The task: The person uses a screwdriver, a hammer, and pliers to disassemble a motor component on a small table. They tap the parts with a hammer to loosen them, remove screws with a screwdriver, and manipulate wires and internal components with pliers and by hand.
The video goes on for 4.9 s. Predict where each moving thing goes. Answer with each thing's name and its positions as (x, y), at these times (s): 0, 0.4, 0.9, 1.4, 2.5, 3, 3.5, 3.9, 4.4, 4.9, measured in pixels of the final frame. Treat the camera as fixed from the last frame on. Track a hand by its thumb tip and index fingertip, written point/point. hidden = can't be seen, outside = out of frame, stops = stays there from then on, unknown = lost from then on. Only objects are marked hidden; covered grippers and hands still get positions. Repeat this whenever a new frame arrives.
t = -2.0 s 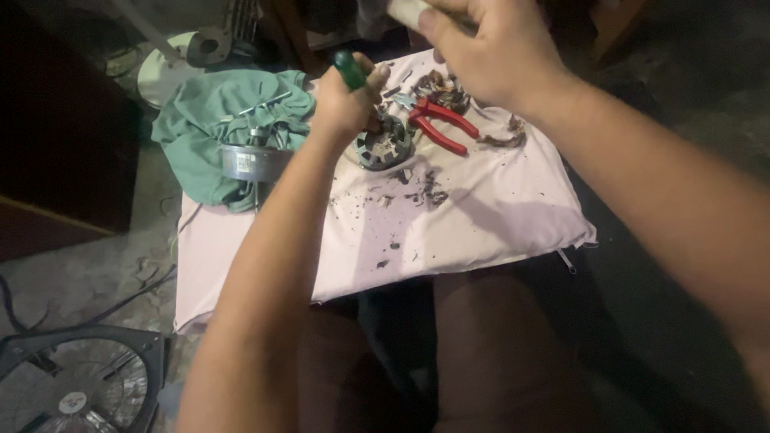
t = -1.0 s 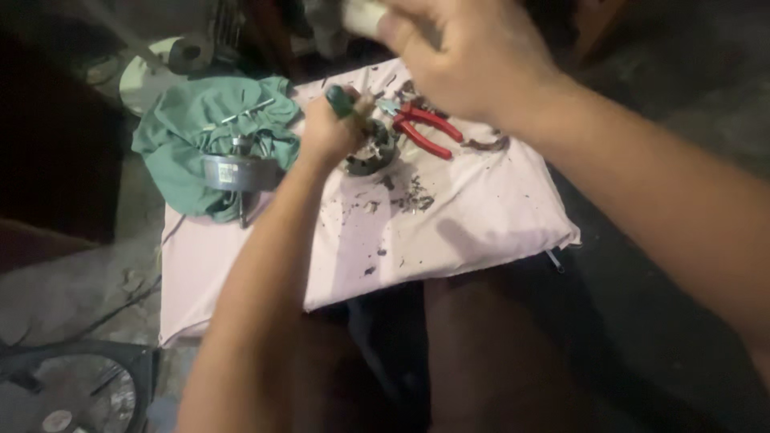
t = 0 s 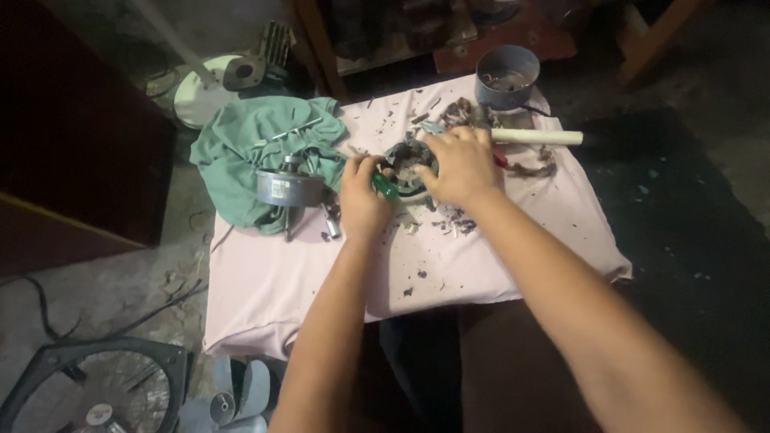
green-handled screwdriver: (377, 180) (378, 185) (374, 190) (382, 196) (390, 198) (389, 200) (440, 160) (434, 163) (426, 164) (432, 155)
dark ring-shaped motor stator: (410, 170) (407, 171) (406, 176) (402, 173) (410, 176) (403, 173) (395, 179) stops
left hand: (382, 174)/(381, 159) (391, 174)/(376, 159) (381, 178)/(376, 163) (396, 201)/(372, 163) (400, 187)/(381, 162) (390, 194)/(378, 158) (398, 188)/(365, 154) (396, 184)/(369, 160) (394, 186)/(369, 160) (386, 179)/(373, 162)
right hand: (418, 169)/(427, 135) (412, 187)/(423, 133) (425, 200)/(412, 141) (422, 199)/(409, 145) (424, 182)/(423, 140) (394, 219)/(394, 179) (470, 144)/(469, 152) (446, 167)/(452, 159) (427, 168)/(436, 158) (423, 159)/(435, 145)

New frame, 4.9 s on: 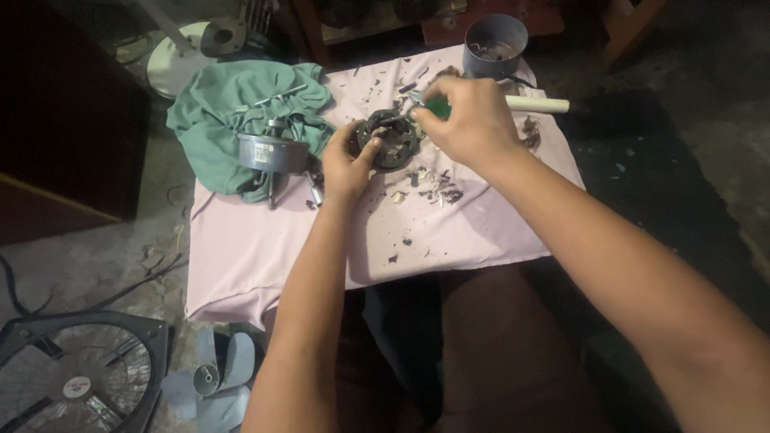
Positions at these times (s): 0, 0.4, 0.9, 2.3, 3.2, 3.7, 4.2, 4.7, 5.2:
green-handled screwdriver: (426, 111) (409, 112) (392, 99) (391, 99) (429, 122) (427, 126) (428, 121) (495, 99) (442, 117)
left hand: (377, 142)/(364, 123) (375, 151)/(362, 129) (382, 145)/(364, 127) (390, 133)/(358, 113) (402, 136)/(398, 110) (403, 134)/(403, 116) (398, 136)/(397, 118) (359, 132)/(351, 111) (387, 152)/(370, 120)
right hand: (416, 114)/(429, 100) (391, 118)/(404, 102) (372, 111)/(390, 96) (376, 111)/(391, 84) (424, 130)/(437, 114) (422, 135)/(432, 121) (423, 130)/(437, 111) (501, 100)/(506, 101) (447, 135)/(455, 127)

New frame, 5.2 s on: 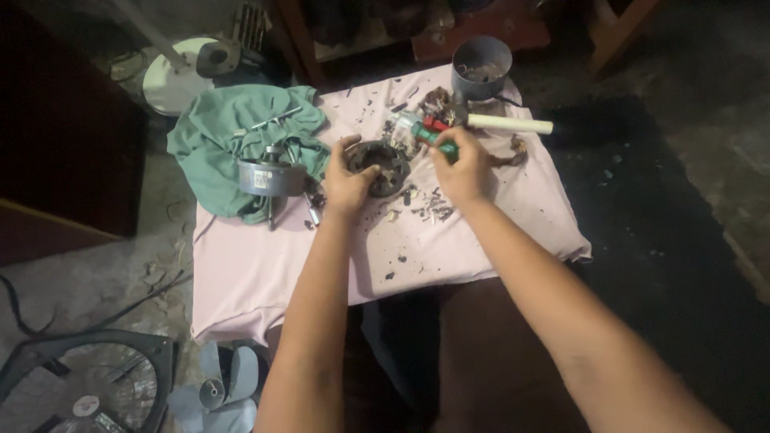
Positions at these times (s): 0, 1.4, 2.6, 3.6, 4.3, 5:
green-handled screwdriver: (427, 137) (398, 150) stops
red-handled pliers: (436, 126) (443, 141) (457, 144) (461, 146) (456, 139) (426, 128)
dark ring-shaped motor stator: (377, 170) (378, 154) (380, 161) (373, 159) (368, 165) (375, 174)
left hand: (376, 170)/(360, 140) (386, 186)/(377, 112) (360, 110)/(380, 130) (341, 119)/(359, 111) (332, 140)/(349, 132) (378, 207)/(363, 139)
right hand: (433, 153)/(440, 146) (436, 167)/(437, 137) (437, 139)/(442, 131) (434, 143)/(440, 135) (442, 134)/(449, 126) (415, 101)/(418, 86)

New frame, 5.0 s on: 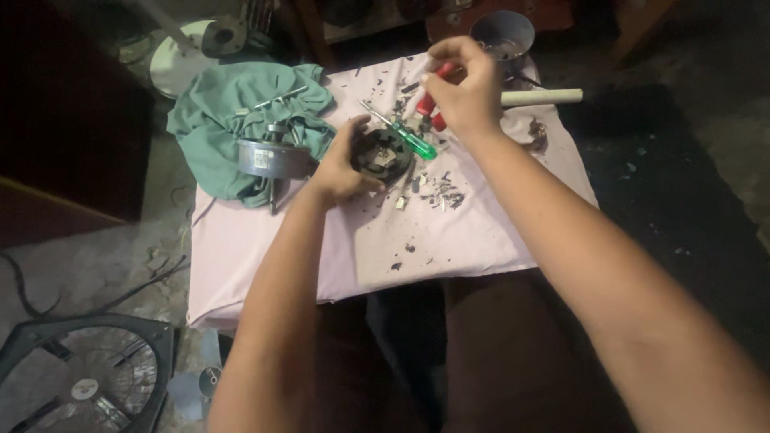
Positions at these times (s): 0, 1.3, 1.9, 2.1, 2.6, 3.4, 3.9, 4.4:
red-handled pliers: (434, 97) (382, 109) (364, 105) (373, 106) (358, 122) (481, 116) (501, 128) (510, 127)
dark ring-shaped motor stator: (381, 156) (385, 156) (382, 157) (385, 157) (382, 164) (386, 151) (383, 152) (387, 133)
left hand: (383, 192)/(369, 118) (402, 182)/(361, 125) (401, 183)/(363, 125) (402, 182)/(366, 125) (399, 178)/(370, 130) (400, 180)/(380, 155) (396, 140)/(373, 142) (368, 104)/(370, 116)
right hand: (425, 77)/(429, 61) (385, 64)/(396, 33) (353, 50)/(371, 53) (358, 47)/(373, 57) (349, 75)/(364, 79) (472, 86)/(489, 74) (482, 112)/(505, 95) (483, 109)/(515, 94)

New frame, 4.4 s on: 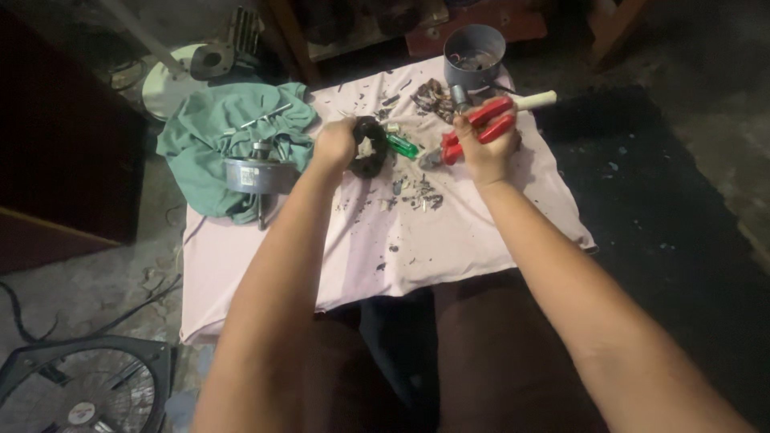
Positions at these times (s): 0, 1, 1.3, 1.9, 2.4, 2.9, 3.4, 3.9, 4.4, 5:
green-handled screwdriver: (391, 140) (391, 140) (391, 140) (372, 123) (351, 79) (316, 99) (321, 102) (325, 102) (344, 102) (321, 116)
hammer with a pale handle: (521, 103) (521, 103) (521, 103) (521, 103) (521, 103) (508, 114) (512, 115) (515, 118) (455, 56) (376, 9)
red-handled pliers: (467, 136) (437, 125) (428, 128) (439, 142) stops
left hand: (348, 120)/(351, 131) (366, 157)/(351, 128) (390, 179)/(349, 126) (381, 172)/(340, 124) (365, 98)/(357, 79) (338, 69)/(333, 107) (340, 73)/(336, 110) (344, 75)/(339, 112) (365, 78)/(359, 107) (338, 86)/(335, 119)
right hand: (456, 120)/(486, 105) (464, 119)/(472, 121) (454, 128)/(463, 123) (403, 136)/(415, 124) (391, 107)/(384, 64) (490, 134)/(482, 112) (489, 132)/(483, 112) (494, 132)/(489, 113) (447, 50)/(453, 54) (379, 10)/(382, 14)

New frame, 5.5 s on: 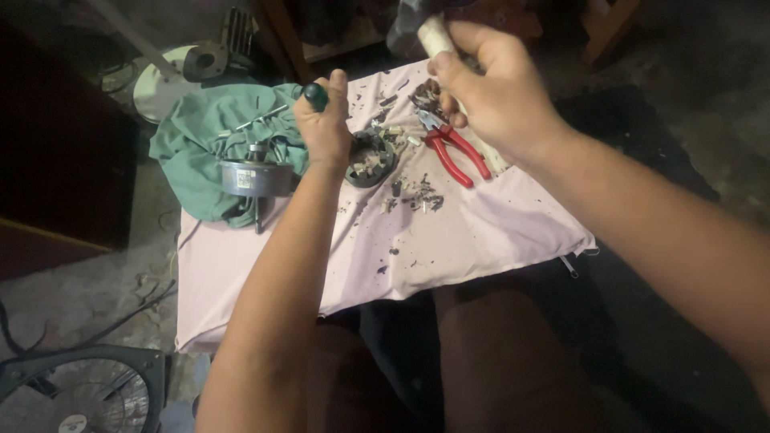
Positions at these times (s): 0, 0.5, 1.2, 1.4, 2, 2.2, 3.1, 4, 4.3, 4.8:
green-handled screwdriver: (319, 101) (339, 107) (340, 111) (327, 101) (365, 187) (353, 183) (311, 126) (334, 97) (340, 96) (344, 93)
hammer with a pale handle: (451, 72) (411, 83) (384, 81) (445, 81) (516, 127) (515, 126) (517, 126) (513, 133) (501, 130) (411, 12)
left hand: (343, 77)/(339, 111) (364, 84)/(349, 116) (358, 101)/(356, 119) (359, 87)/(345, 116) (380, 193)/(368, 169) (366, 179)/(356, 156) (330, 99)/(338, 130) (356, 70)/(355, 104) (361, 68)/(361, 101) (365, 69)/(365, 97)
right hand: (435, 60)/(421, 40) (403, 95)/(389, 64) (373, 91)/(359, 63) (436, 96)/(427, 60) (495, 133)/(495, 114) (496, 135)/(502, 119) (510, 133)/(503, 121) (511, 138)/(503, 127) (504, 140)/(500, 123) outside/(426, 25)

